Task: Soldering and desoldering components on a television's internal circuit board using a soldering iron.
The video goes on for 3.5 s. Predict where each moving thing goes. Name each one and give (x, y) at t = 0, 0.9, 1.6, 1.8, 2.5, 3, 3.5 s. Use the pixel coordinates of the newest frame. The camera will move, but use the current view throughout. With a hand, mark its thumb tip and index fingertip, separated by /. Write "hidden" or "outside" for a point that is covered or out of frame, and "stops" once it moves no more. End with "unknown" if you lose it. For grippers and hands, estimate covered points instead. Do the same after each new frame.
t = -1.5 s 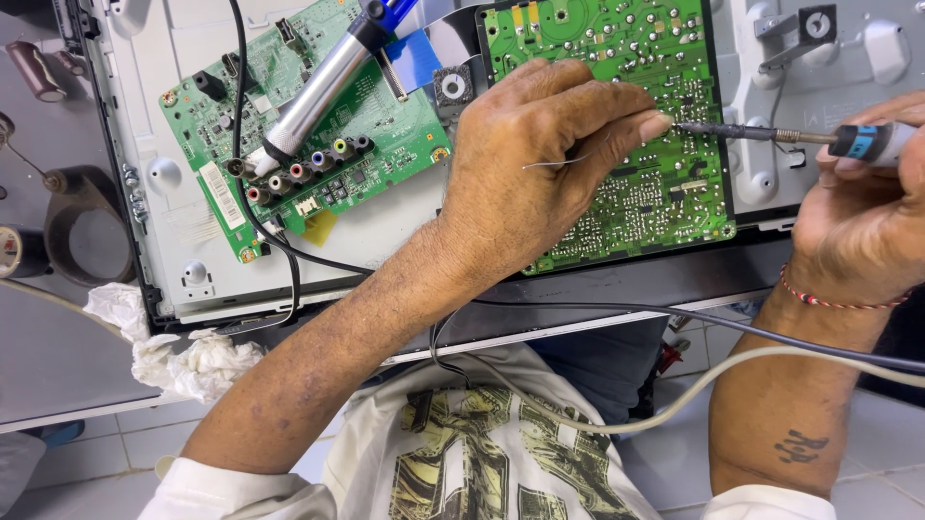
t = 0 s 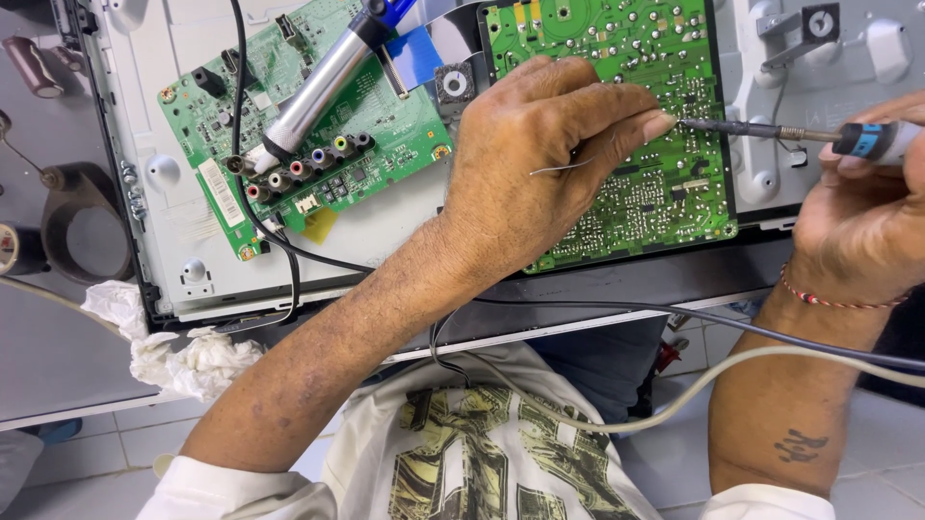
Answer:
right hand: (914, 135)/(871, 143) (908, 137)/(863, 157) (911, 139)/(864, 154) (910, 137)/(863, 155) (910, 136)/(868, 151) (907, 139)/(870, 149) (904, 141)/(863, 163)

